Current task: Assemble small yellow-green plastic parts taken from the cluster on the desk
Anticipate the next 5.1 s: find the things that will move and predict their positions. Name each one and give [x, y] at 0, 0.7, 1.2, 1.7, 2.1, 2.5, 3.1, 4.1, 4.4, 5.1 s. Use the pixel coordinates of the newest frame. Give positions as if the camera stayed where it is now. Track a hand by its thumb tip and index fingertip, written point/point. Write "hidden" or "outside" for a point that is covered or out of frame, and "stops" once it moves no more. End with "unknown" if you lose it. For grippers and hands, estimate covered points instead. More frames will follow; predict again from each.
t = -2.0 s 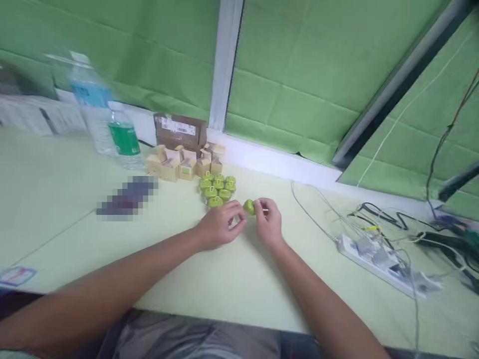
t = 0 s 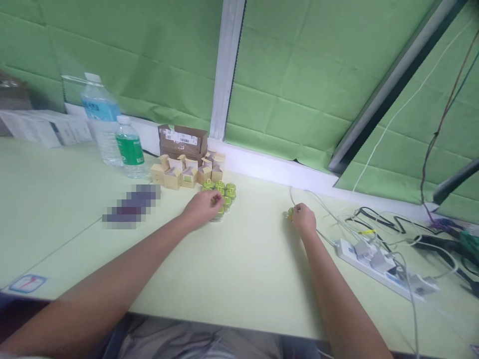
yellow-green plastic lid: [218, 204] [237, 227] [237, 222] [238, 224] [240, 225] [239, 225] [237, 216] [247, 218] stops
left hand: [224, 201]/[222, 205] [241, 221]/[242, 222] [240, 216]/[240, 217] [241, 215]/[238, 214] [241, 219]/[241, 219] [241, 217]/[240, 218] [240, 209]/[237, 210] [241, 229]/[254, 214] [243, 225]/[252, 216] [243, 209]/[244, 210]
right hand: [297, 209]/[295, 210] [233, 236]/[232, 221] [235, 234]/[236, 218] [237, 233]/[235, 220] [238, 235]/[236, 224] [238, 236]/[238, 227] [252, 221]/[250, 208] [244, 216]/[242, 214] [243, 221]/[241, 214] [240, 225]/[242, 211]

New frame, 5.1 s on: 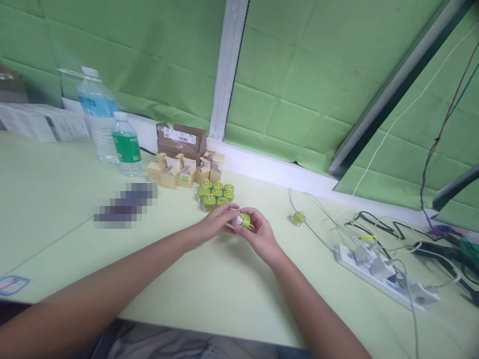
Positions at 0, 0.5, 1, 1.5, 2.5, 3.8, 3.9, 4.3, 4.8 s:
yellow-green plastic lid: [245, 219] [245, 224] [244, 224] [244, 225] [243, 225] [256, 218] [254, 219] [252, 220] [245, 233]
small white plastic insert: [238, 220] [237, 225] [236, 224] [236, 227] [235, 226] [229, 218] [229, 216] [228, 216] [228, 210]
left hand: [241, 211]/[242, 212] [243, 216]/[244, 223] [242, 216]/[241, 225] [243, 220]/[245, 224] [241, 219]/[244, 222] [234, 208]/[240, 211] [233, 207]/[239, 211] [232, 208]/[238, 211] [231, 215]/[234, 207]
right hand: [237, 228]/[240, 213] [237, 231]/[237, 217] [234, 231]/[239, 217] [234, 234]/[243, 223] [236, 229]/[238, 217] [249, 216]/[252, 209] [247, 217]/[249, 211] [245, 217]/[246, 213] [241, 235]/[233, 235]

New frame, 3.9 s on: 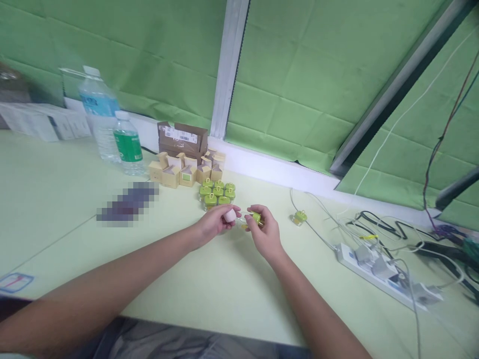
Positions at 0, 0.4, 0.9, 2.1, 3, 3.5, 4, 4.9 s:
yellow-green plastic lid: [255, 218] [253, 219] [246, 232] [242, 238] [250, 239] [248, 238] [245, 236] [248, 231]
left hand: [234, 206]/[240, 210] [233, 207]/[239, 210] [232, 214]/[235, 206] [236, 215]/[228, 222] [244, 237]/[250, 238] [243, 239]/[248, 244] [241, 233]/[244, 239] [245, 229]/[244, 234]
right hand: [248, 217]/[250, 210] [246, 216]/[247, 212] [242, 234]/[233, 234] [240, 240]/[234, 245] [247, 218]/[245, 224] [245, 218]/[239, 222] [248, 233]/[242, 221] [249, 225]/[243, 218]

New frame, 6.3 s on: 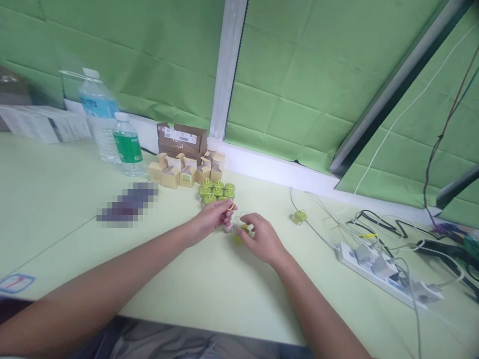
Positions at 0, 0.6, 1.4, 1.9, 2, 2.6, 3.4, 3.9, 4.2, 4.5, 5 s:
small pale yellow ring pin: [233, 207] [240, 218] [242, 217] [243, 217] [244, 218] [242, 219] stops
left hand: [235, 199]/[235, 211] [245, 212]/[236, 227] [245, 216]/[236, 227] [245, 218]/[236, 229] [245, 216]/[235, 229] [244, 213]/[234, 229] [243, 214]/[233, 228] [244, 217]/[235, 229] [244, 218]/[235, 229] [244, 218]/[235, 229] [244, 214]/[236, 228]
right hand: [241, 230]/[239, 223] [243, 219]/[240, 221] [243, 218]/[242, 221] [244, 218]/[244, 222] [244, 218]/[244, 222] [245, 217]/[246, 223] [245, 220]/[244, 214] [244, 220]/[240, 216] [244, 220]/[239, 215] [242, 220]/[239, 217] [242, 223]/[240, 225]

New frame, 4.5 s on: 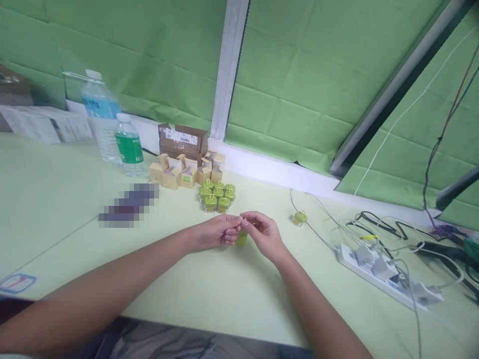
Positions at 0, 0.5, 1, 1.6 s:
right hand: [242, 221]/[240, 218] [242, 224]/[240, 225] [246, 223]/[245, 226] [245, 234]/[242, 235]

